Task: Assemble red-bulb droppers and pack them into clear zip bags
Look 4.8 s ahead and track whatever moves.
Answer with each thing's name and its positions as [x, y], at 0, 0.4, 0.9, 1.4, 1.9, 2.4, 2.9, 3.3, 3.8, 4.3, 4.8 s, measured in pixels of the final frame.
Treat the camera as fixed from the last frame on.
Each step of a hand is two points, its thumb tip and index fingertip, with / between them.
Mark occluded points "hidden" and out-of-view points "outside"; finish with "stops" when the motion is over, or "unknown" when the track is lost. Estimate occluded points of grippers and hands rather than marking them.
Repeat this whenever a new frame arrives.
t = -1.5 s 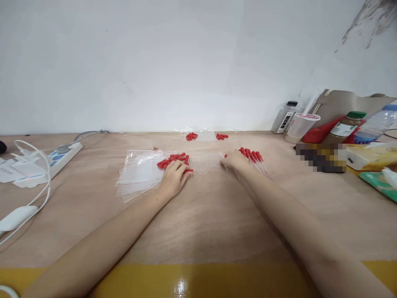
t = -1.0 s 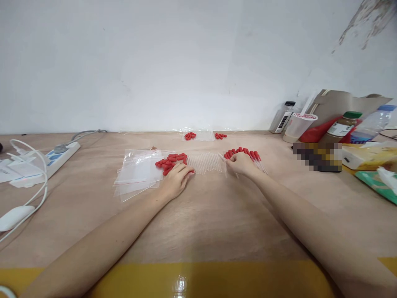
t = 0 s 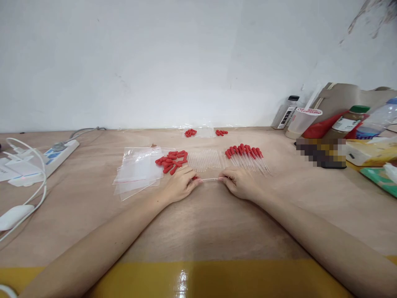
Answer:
red rubber bulb: [197, 179] [196, 178] [197, 177] [198, 181] [194, 181] [196, 186] [198, 178] [198, 182] [239, 139] [257, 152] [257, 150]
clear dropper tube: [212, 179] [209, 179] [210, 177] [211, 180] [210, 180] [209, 185] [212, 177] [211, 182] [246, 152] [262, 163] [262, 162]
left hand: [201, 180]/[199, 182] [203, 179]/[199, 181] [200, 180]/[204, 174] [201, 182]/[202, 183] [203, 182]/[203, 184] [206, 188]/[205, 187] [203, 182]/[205, 177] [204, 185]/[206, 183] [186, 168]/[182, 161] [182, 165]/[179, 160] [185, 162]/[181, 162]
right hand: [221, 178]/[221, 182] [217, 181]/[213, 180] [218, 179]/[213, 180] [217, 180]/[213, 182] [218, 180]/[214, 182] [214, 185]/[215, 192] [217, 177]/[218, 181] [215, 181]/[217, 188] [243, 154]/[242, 156] [252, 156]/[255, 157] [256, 158]/[254, 157]

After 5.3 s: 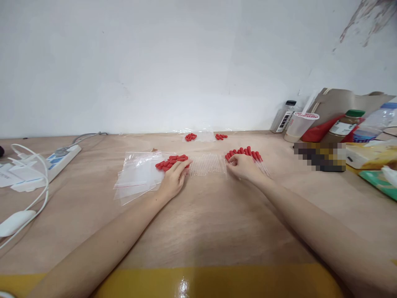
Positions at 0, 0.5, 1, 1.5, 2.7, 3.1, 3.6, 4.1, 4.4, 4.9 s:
red rubber bulb: [186, 167] [193, 174] [197, 174] [197, 177] [198, 183] [253, 154] [253, 156] hidden hidden hidden
clear dropper tube: [226, 165] [222, 166] [213, 172] [209, 177] [207, 185] [262, 165] [260, 167] hidden hidden hidden
red rubber bulb: hidden hidden hidden hidden hidden hidden hidden [177, 161] [196, 178] [198, 177]
clear dropper tube: hidden hidden hidden hidden hidden hidden hidden [221, 164] [223, 159] [214, 176]
left hand: [187, 170]/[192, 163] [195, 176]/[194, 175] [197, 175]/[200, 176] [201, 180]/[202, 179] [201, 186]/[203, 180] [183, 168]/[182, 166] [183, 167]/[180, 166] [183, 166]/[186, 162] [198, 179]/[200, 177] [199, 180]/[202, 180]
right hand: [230, 165]/[229, 167] [226, 169]/[224, 168] [219, 175]/[213, 172] [215, 180]/[210, 181] [212, 186]/[213, 190] [249, 156]/[251, 160] [246, 157]/[247, 158] [224, 164]/[223, 159] [225, 164]/[224, 162] [221, 180]/[215, 180]

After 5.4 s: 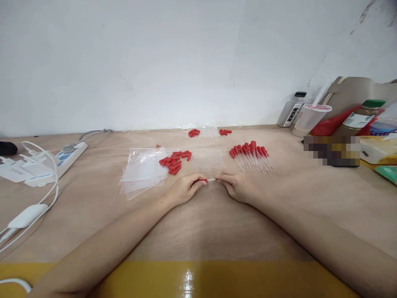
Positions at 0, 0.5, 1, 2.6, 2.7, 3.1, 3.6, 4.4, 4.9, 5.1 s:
red rubber bulb: [203, 180] [202, 185] [216, 154] hidden hidden hidden hidden hidden hidden hidden
clear dropper tube: [213, 180] [212, 184] [226, 161] hidden hidden hidden hidden hidden hidden hidden
red rubber bulb: hidden hidden hidden [201, 174] [201, 174] [201, 175] [203, 177] [204, 185] [209, 160] [248, 136]
clear dropper tube: hidden hidden hidden hidden hidden [219, 171] [213, 177] [213, 185] [220, 164] [257, 142]
left hand: [205, 181]/[207, 183] [208, 188]/[209, 186] [197, 169]/[196, 158] [200, 174]/[201, 173] [202, 177]/[204, 175] [205, 177]/[206, 176] [206, 179]/[208, 179] [209, 187]/[209, 187] [202, 175]/[199, 163] [182, 160]/[181, 163]
right hand: [222, 180]/[213, 182] [219, 185]/[214, 187] [232, 164]/[225, 160] unknown

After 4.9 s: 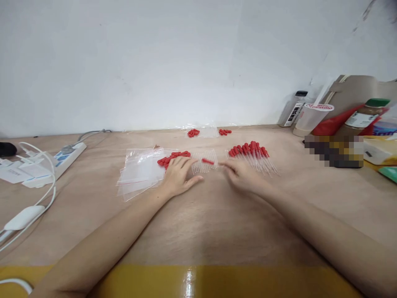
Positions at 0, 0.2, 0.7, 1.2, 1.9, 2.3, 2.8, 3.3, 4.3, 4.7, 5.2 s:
red rubber bulb: [208, 161] [247, 136] [261, 149] hidden hidden hidden hidden hidden hidden hidden hidden
clear dropper tube: [219, 165] [256, 142] hidden hidden hidden hidden hidden hidden hidden hidden hidden
red rubber bulb: hidden hidden [178, 164] [195, 169] [194, 169] [195, 171] [199, 172] [203, 179] [202, 184] [203, 179] [263, 148]
clear dropper tube: hidden hidden hidden hidden [215, 159] [218, 157] [215, 172] [213, 179] [211, 184] [212, 181] [271, 160]
left hand: [201, 176]/[198, 164] [181, 161]/[179, 164] [180, 165]/[180, 165] [197, 171]/[197, 169] [197, 171]/[197, 169] [199, 174]/[198, 172] [202, 176]/[204, 172] [205, 181]/[208, 180] [208, 187]/[208, 184] [207, 183]/[207, 175] [189, 166]/[185, 169]
right hand: [227, 166]/[219, 165] [256, 147]/[251, 144] [249, 157]/[245, 154] [245, 159]/[242, 159] [215, 157]/[215, 155] [218, 157]/[216, 155] [224, 175]/[216, 173] [222, 179]/[213, 178] [216, 183]/[214, 187] [216, 182]/[216, 185] [261, 150]/[263, 145]

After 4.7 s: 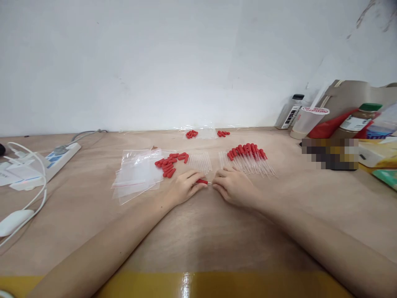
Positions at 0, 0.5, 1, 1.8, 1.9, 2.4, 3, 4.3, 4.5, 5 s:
red rubber bulb: [202, 181] [261, 150] [260, 153] hidden hidden hidden hidden hidden hidden hidden
clear dropper tube: [211, 183] [269, 162] [268, 166] hidden hidden hidden hidden hidden hidden hidden
red rubber bulb: hidden hidden hidden hidden hidden [186, 151] [197, 174] [202, 182] [201, 181] [200, 187]
clear dropper tube: hidden hidden hidden [223, 161] [222, 161] [227, 156] [212, 175] [212, 181] [212, 179] [211, 186]
left hand: [206, 186]/[206, 178] [188, 168]/[183, 171] [186, 168]/[185, 167] [183, 157]/[182, 156] [186, 156]/[183, 154] [188, 153]/[188, 146] [201, 176]/[197, 172] [205, 184]/[209, 184] [205, 184]/[208, 184] [207, 189]/[209, 188]
right hand: [214, 184]/[215, 188] [259, 152]/[261, 147] [255, 155]/[255, 153] [228, 161]/[228, 161] [227, 162]/[228, 162] [227, 158]/[228, 162] [219, 179]/[216, 180] [219, 178]/[215, 180] [219, 178]/[215, 180] [214, 184]/[214, 189]

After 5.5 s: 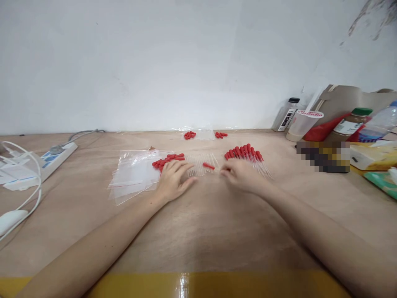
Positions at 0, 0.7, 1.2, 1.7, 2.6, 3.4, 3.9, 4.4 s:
red rubber bulb: [208, 166] [262, 156] [262, 155] [260, 155] hidden hidden hidden hidden
clear dropper tube: [220, 171] [269, 167] [269, 168] [268, 168] hidden hidden hidden hidden
red rubber bulb: hidden hidden hidden hidden [184, 167] [197, 178] [199, 184] [196, 187]
clear dropper tube: hidden hidden hidden hidden [215, 163] [209, 177] [208, 182] [207, 186]
left hand: [194, 177]/[194, 167] [178, 169]/[176, 168] [171, 171]/[171, 169] [171, 170]/[174, 167] [184, 167]/[187, 165] [201, 180]/[202, 179] [202, 185]/[203, 187] [203, 189]/[202, 190]
right hand: [224, 170]/[225, 174] [259, 159]/[264, 164] [255, 162]/[260, 164] [252, 158]/[260, 157] [217, 165]/[217, 158] [217, 181]/[212, 180] [215, 181]/[209, 182] [213, 185]/[210, 188]

